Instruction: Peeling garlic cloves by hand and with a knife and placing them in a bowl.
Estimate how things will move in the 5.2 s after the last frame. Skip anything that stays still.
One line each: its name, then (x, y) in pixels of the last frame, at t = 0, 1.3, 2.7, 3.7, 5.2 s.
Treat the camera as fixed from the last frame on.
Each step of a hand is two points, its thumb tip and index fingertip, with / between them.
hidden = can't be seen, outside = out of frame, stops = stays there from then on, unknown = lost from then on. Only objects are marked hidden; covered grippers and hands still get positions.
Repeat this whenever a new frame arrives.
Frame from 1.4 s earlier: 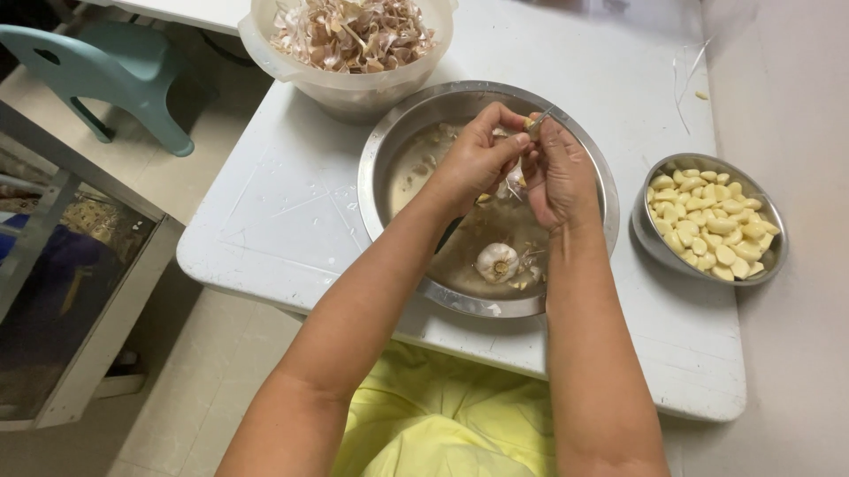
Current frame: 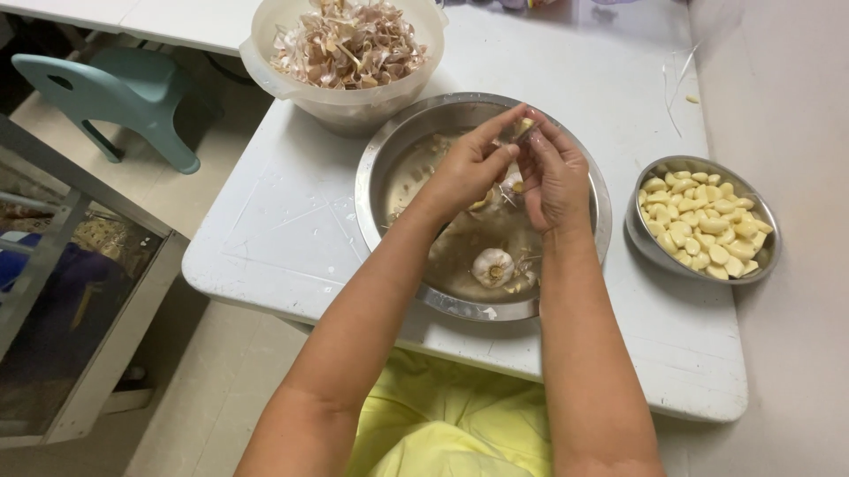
small knife with dark green handle: (483, 172) (479, 152) (467, 151) (475, 155) (470, 187)
left hand: (511, 144)/(524, 104) (508, 137)/(508, 126) (497, 129)/(495, 109) (514, 135)/(505, 113) (498, 128)/(514, 96)
right hand: (534, 133)/(532, 113) (509, 132)/(516, 116) (549, 123)/(540, 114) (516, 137)/(519, 120) (546, 131)/(556, 120)

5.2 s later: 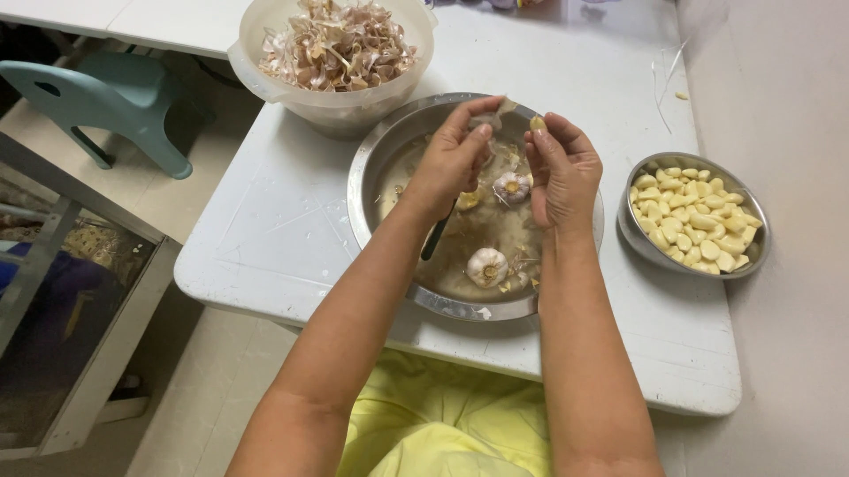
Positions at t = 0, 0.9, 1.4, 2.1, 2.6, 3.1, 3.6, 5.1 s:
small knife with dark green handle: (462, 188) (476, 192) (476, 191) (476, 193) (475, 186) (485, 184) (486, 185) (311, 109)
left hand: (487, 128)/(503, 96) (506, 146)/(529, 115) (505, 143)/(525, 118) (507, 144)/(524, 116) (500, 137)/(515, 104) (512, 158)/(537, 125) (510, 155)/(536, 127) (314, 40)/(333, 20)
right hand: (536, 130)/(546, 119) (526, 128)/(539, 119) (534, 127)/(541, 113) (540, 131)/(545, 113) (533, 132)/(539, 116) (547, 124)/(544, 116) (545, 123)/(537, 118) (460, 203)/(458, 188)

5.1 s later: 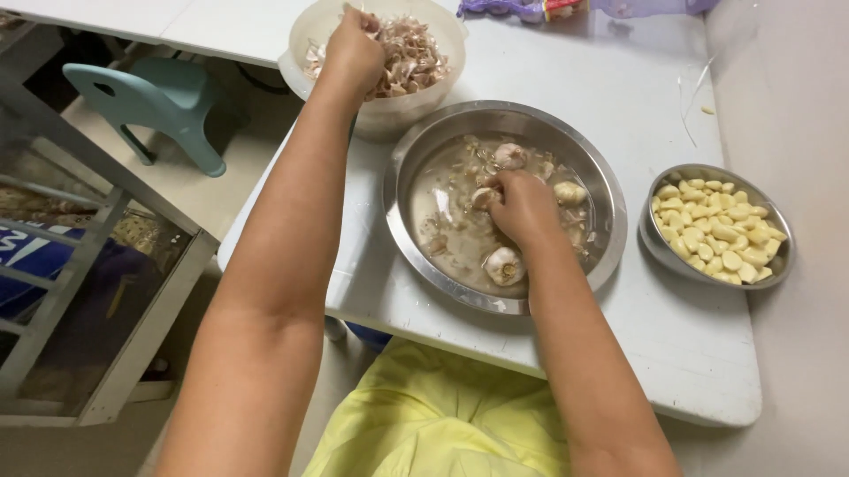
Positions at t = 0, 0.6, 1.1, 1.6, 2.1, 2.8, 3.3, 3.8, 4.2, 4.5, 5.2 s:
small knife with dark green handle: (353, 113) (415, 178) (482, 184) (470, 193) (495, 166) (526, 170) (524, 173) (519, 170) (519, 171) (510, 166) (495, 158)
plump garlic clove: (484, 197) (486, 168) (523, 157) (538, 149) (547, 148) (558, 139) (554, 139) (548, 144) (546, 148) (542, 149) (547, 143)
left hand: (360, 50)/(378, 32) (475, 89)/(464, 88) (518, 130)/(511, 153) (500, 151)/(483, 148) (510, 133)/(513, 128) (541, 163)/(553, 135) (540, 155)/(549, 138) (529, 143)/(535, 141) (537, 143)/(540, 141) (525, 139)/(529, 136) (504, 134)/(512, 117)
right hand: (487, 206)/(485, 192) (490, 170)/(493, 155) (521, 155)/(530, 145) (533, 152)/(542, 138) (551, 146)/(558, 136) (561, 144)/(561, 138) (558, 141)/(560, 129) (553, 143)/(548, 131) (553, 140)/(552, 130) (556, 143)/(551, 131) (556, 148)/(557, 129)

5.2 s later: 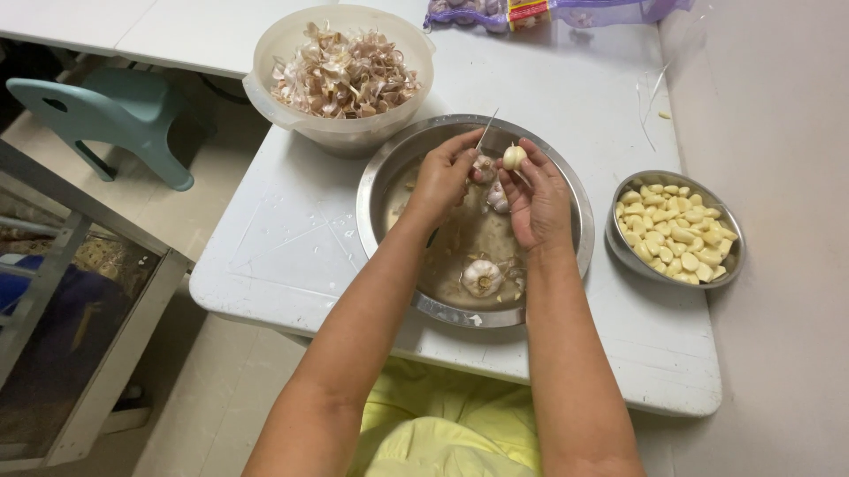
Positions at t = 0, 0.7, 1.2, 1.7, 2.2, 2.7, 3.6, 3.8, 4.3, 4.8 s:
small knife with dark green handle: (464, 172) (466, 167) (470, 160) (468, 161) (470, 158) (459, 155) stops
plump garlic clove: (513, 156) (495, 158) (496, 161) (500, 160) (499, 161) (637, 176) hidden hidden hidden hidden
left hand: (472, 149)/(479, 132) (491, 153)/(490, 156) (486, 158)/(488, 158) (491, 154)/(492, 154) (488, 157)/(493, 156) (479, 146)/(480, 146) (492, 154)/(494, 154) (489, 153)/(491, 155) (485, 150)/(490, 146) (488, 151)/(490, 147)
right hand: (522, 162)/(522, 143) (497, 161)/(498, 146) (495, 164)/(498, 148) (502, 158)/(501, 148) (506, 157)/(505, 143) (629, 172)/(635, 152) (509, 158)/(512, 143) (507, 159)/(510, 142) (511, 165)/(517, 144) (519, 162)/(523, 144)

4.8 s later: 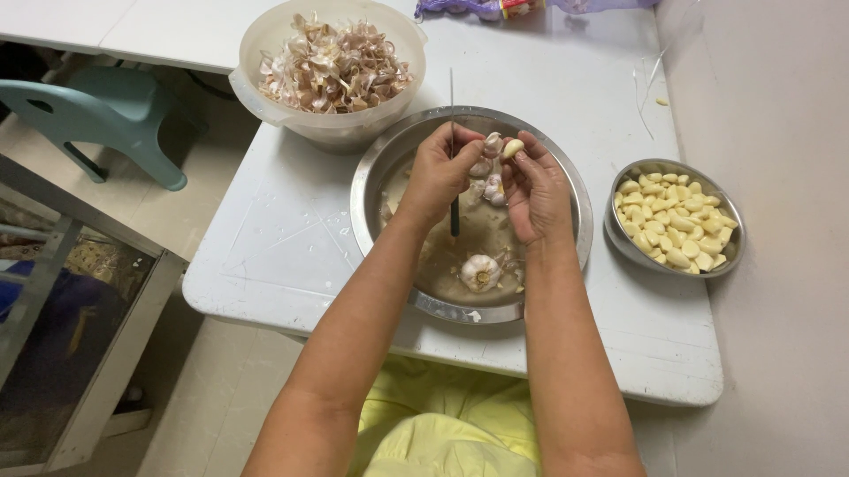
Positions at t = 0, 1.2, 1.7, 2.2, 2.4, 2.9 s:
small knife with dark green handle: (454, 152) (449, 169) (458, 150) (456, 164) (454, 167) (441, 166)
left hand: (483, 144)/(485, 139) (450, 181)/(447, 173) (481, 162)/(479, 159) (483, 153)/(485, 153) (483, 151)/(486, 150) (458, 135)/(465, 137)
right hand: (515, 154)/(519, 135) (466, 219)/(468, 210) (484, 161)/(487, 151) (491, 157)/(493, 150) (490, 156)/(493, 149) (479, 160)/(487, 145)

